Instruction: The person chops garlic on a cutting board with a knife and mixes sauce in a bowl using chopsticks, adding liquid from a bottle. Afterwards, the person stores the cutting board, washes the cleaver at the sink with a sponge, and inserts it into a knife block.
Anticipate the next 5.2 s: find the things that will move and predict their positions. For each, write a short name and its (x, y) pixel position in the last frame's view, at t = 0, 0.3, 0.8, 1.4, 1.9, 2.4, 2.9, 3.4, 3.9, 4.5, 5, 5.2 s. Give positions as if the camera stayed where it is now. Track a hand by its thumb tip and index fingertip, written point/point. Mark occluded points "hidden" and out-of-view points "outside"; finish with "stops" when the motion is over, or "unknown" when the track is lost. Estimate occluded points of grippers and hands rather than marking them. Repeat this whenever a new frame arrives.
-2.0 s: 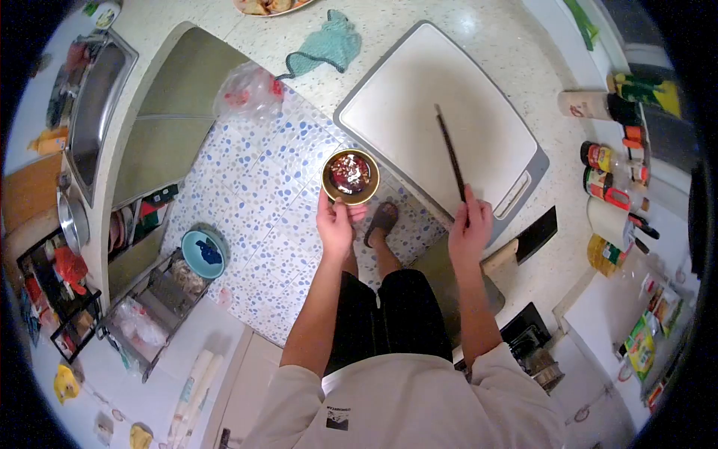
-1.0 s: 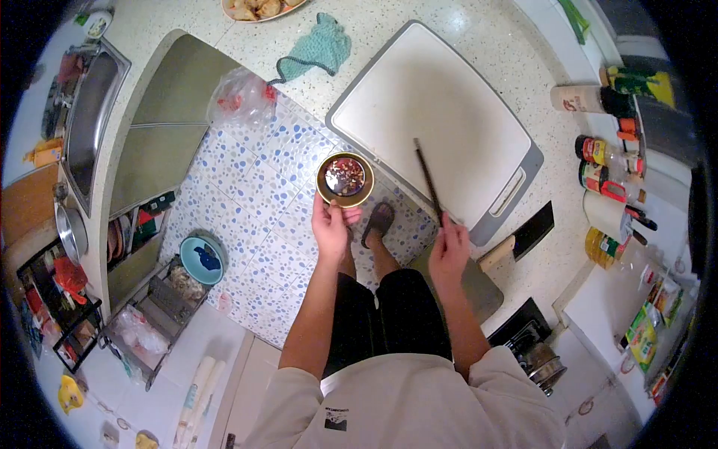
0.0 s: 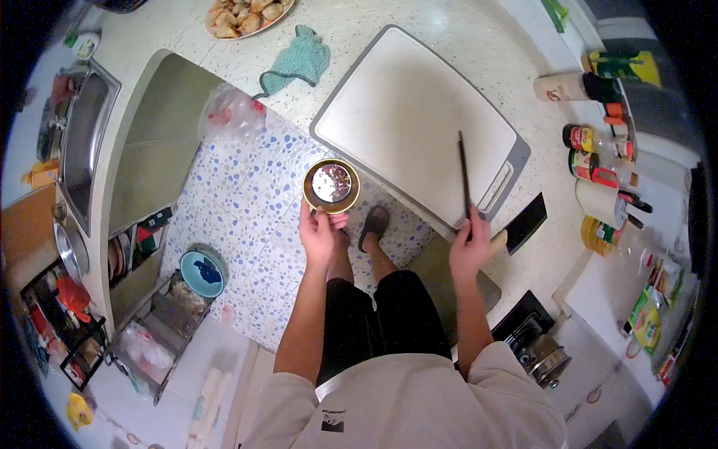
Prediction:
small gold sauce bowl: (331, 185) (331, 185) (327, 183) (315, 175) (311, 172) (313, 173) (319, 195) (324, 225) (312, 244) (286, 269) (300, 265) (305, 263)
pair of dark chopsticks: (464, 180) (374, 216) (378, 202) (366, 195) (351, 196) (349, 204) (372, 222) (374, 303) (358, 344) (344, 389) (370, 400) (383, 408)
left hand: (321, 207)/(311, 190) (320, 207)/(311, 190) (316, 205)/(306, 188) (305, 197)/(295, 182) (301, 195)/(293, 178) (304, 197)/(295, 180) (303, 223)/(293, 201) (305, 265)/(289, 232) (291, 290)/(276, 249) (263, 313)/(251, 274) (274, 311)/(262, 272) (277, 311)/(265, 269)
right hand: (465, 227)/(474, 204) (399, 246)/(398, 221) (400, 238)/(400, 211) (390, 225)/(386, 200) (386, 226)/(379, 202) (380, 240)/(377, 217) (408, 253)/(396, 226) (386, 320)/(382, 319) (343, 328)/(355, 330) (341, 384)/(362, 376) (386, 392)/(386, 388) (379, 400)/(397, 392)

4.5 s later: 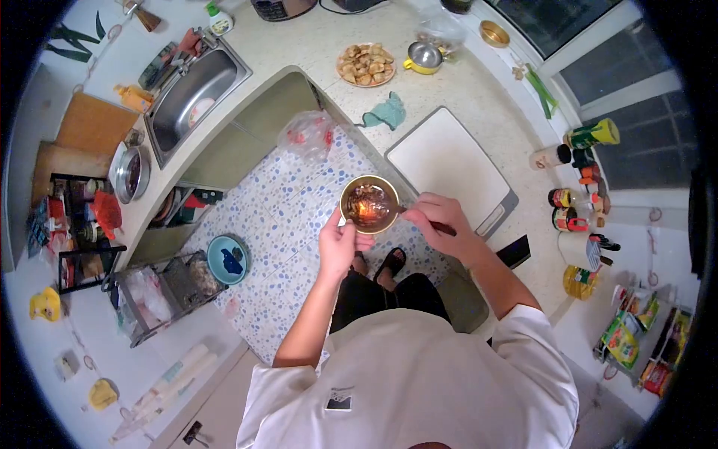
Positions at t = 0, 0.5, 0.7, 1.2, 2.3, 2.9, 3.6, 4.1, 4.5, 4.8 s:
small gold sauce bowl: (369, 204) (379, 202) (383, 200) (395, 199) (430, 201) (440, 173) (433, 142) stops
pair of dark chopsticks: (412, 214) (422, 213) (426, 216) (439, 217) (477, 219) (474, 211) (446, 153) (447, 143) stops
left hand: (350, 221)/(348, 202) (359, 220)/(357, 200) (362, 217)/(361, 197) (374, 215)/(374, 195) (412, 214)/(413, 196) (425, 183)/(426, 170) (420, 139)/(423, 132) (423, 136)/(425, 130) (434, 121)/(434, 129) (528, 184)/(517, 199)
right hand: (411, 213)/(417, 220) (431, 210)/(428, 219) (428, 211)/(433, 221) (444, 205)/(447, 220) (495, 211)/(490, 219) (490, 236)/(492, 228) (440, 168)/(448, 157) (446, 161)/(449, 148) (538, 222)/(540, 228) (596, 325)/(596, 330)

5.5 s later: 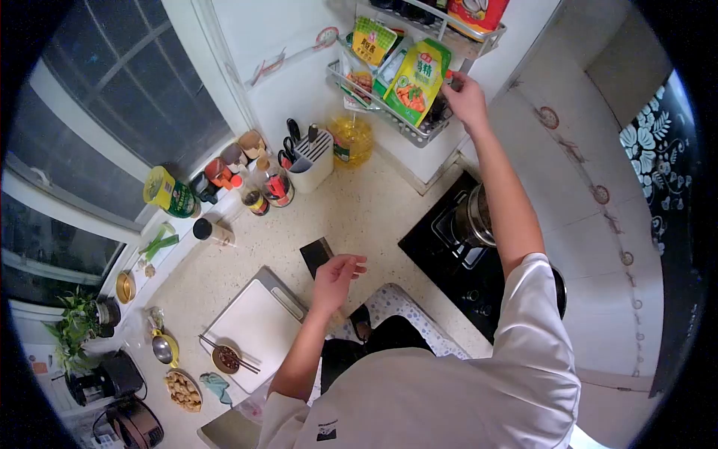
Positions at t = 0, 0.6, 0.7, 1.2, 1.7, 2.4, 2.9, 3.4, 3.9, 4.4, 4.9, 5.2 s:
small glass condiment bottle: (442, 101) (398, 198) (337, 256) (233, 379) (228, 405) (230, 389) (230, 386) (229, 386) (230, 386) (230, 386) (220, 389) (206, 378)
red bottle cap: (451, 76) (449, 178) (381, 234) (229, 365) (206, 394) (243, 393) (246, 391) hidden hidden hidden (238, 375) (199, 360)
left hand: (350, 259)/(361, 260) (339, 290)/(321, 257) (337, 304)/(311, 265) (260, 373)/(237, 367) (243, 403)/(228, 400) (242, 392)/(235, 395) (241, 389)/(235, 393) (241, 388)/(236, 394) (242, 390)/(237, 396) (242, 389)/(236, 396) (231, 387)/(218, 386) (221, 377)/(200, 368)
right hand: (441, 84)/(451, 74) (424, 189)/(437, 179) (363, 248)/(373, 239) (229, 372)/(230, 358) (209, 395)/(206, 394) (247, 395)/(226, 387) (249, 394)/(229, 381) (249, 394)/(230, 380) (250, 395)/(231, 380) (250, 395)/(232, 381) (240, 376)/(233, 373) (205, 362)/(195, 357)

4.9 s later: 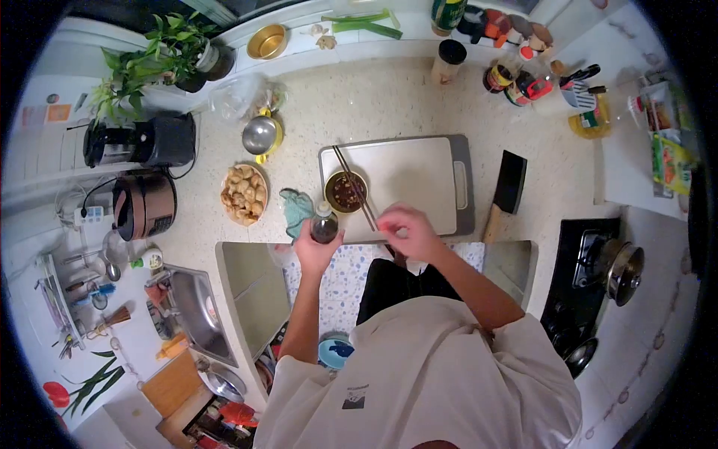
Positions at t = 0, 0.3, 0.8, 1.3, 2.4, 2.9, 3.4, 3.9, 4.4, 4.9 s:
pair of dark chopsticks: (356, 187) (356, 187) (356, 187) (356, 187) (356, 187) (356, 187) (356, 187) (356, 187) (351, 186) (357, 202)
small glass condiment bottle: (324, 226) (372, 219) (543, 235) (616, 284) hidden hidden (671, 190) stops
red bottle cap: (384, 230) (445, 203) (589, 263) (637, 299) hidden (690, 195) hidden hidden hidden hidden
left hand: (342, 232)/(322, 220) (391, 228)/(370, 198) (530, 249)/(542, 209) (598, 295)/(613, 262) (673, 245)/(688, 204) (613, 219)/(625, 183) (416, 216)/(403, 193) (319, 226)/(312, 210) (330, 204)/(326, 188) (324, 208)/(322, 192)
right hand: (385, 232)/(379, 224) (450, 212)/(448, 197) (588, 266)/(591, 259) (635, 295)/(642, 303) unknown

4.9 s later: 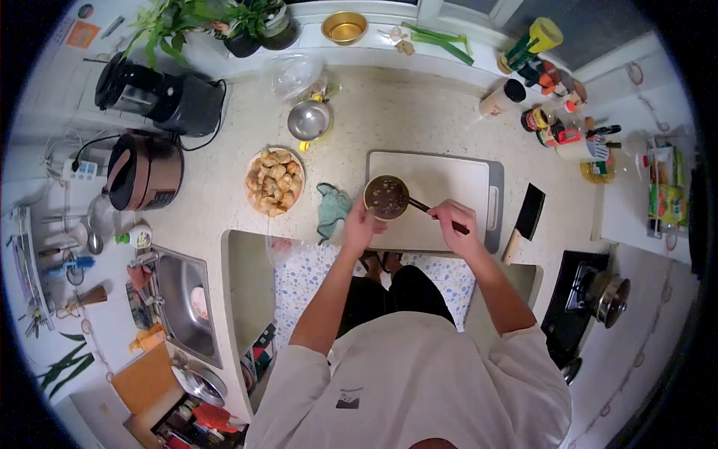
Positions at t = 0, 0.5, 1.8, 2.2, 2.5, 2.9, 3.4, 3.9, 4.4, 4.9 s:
small gold sauce bowl: (386, 196) (347, 205) (243, 227) (230, 214) (227, 200) (229, 194) stops
pair of dark chopsticks: (425, 209) (382, 220) (266, 231) (270, 202) (271, 191) (262, 192) (255, 191) (255, 183) (256, 189) (256, 189)
left hand: (373, 210)/(370, 194) (335, 224)/(328, 206) (237, 245)/(236, 234) (224, 230)/(224, 220) (222, 214)/(221, 205) (224, 208)/(223, 199) (223, 205)/(222, 196) (223, 202)/(222, 195) (229, 220)/(226, 214) (265, 242)/(265, 236)
right hand: (438, 211)/(434, 215) (379, 216)/(385, 221) (262, 233)/(261, 233) (271, 201)/(271, 201) (277, 215)/(271, 205) (265, 216)/(257, 204) (259, 212)/(252, 200) (261, 210)/(252, 194) (261, 219)/(250, 200) (310, 223)/(306, 212)

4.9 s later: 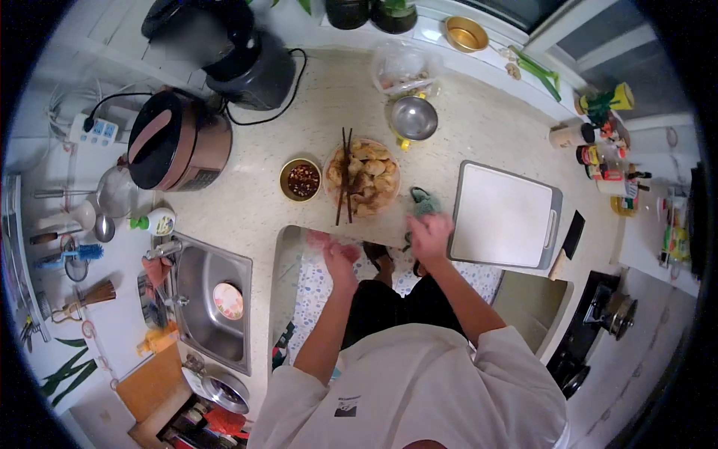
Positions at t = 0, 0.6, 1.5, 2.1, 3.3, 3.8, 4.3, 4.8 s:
white cutting board with gray rim: (505, 216) (508, 221) (504, 244) (303, 351) (204, 348) (201, 354) (209, 336) (204, 336)
chrome faucet: (168, 290) (168, 290) (168, 290) hidden (173, 284) (166, 293) (157, 303) (148, 307)
left hand: (340, 244)/(336, 237) (448, 252)/(445, 244) (435, 288)/(432, 275) (325, 392)/(324, 385) (223, 373)/(221, 366) (221, 372)/(217, 367) (225, 365)/(225, 358) (212, 357)/(213, 347)
right hand: (412, 230)/(412, 218) (552, 240)/(559, 238) (557, 254)/(553, 248) (366, 315)/(363, 309) (172, 268)/(168, 254) (183, 289)/(180, 281) (174, 306)/(173, 294) (163, 310)/(164, 301)

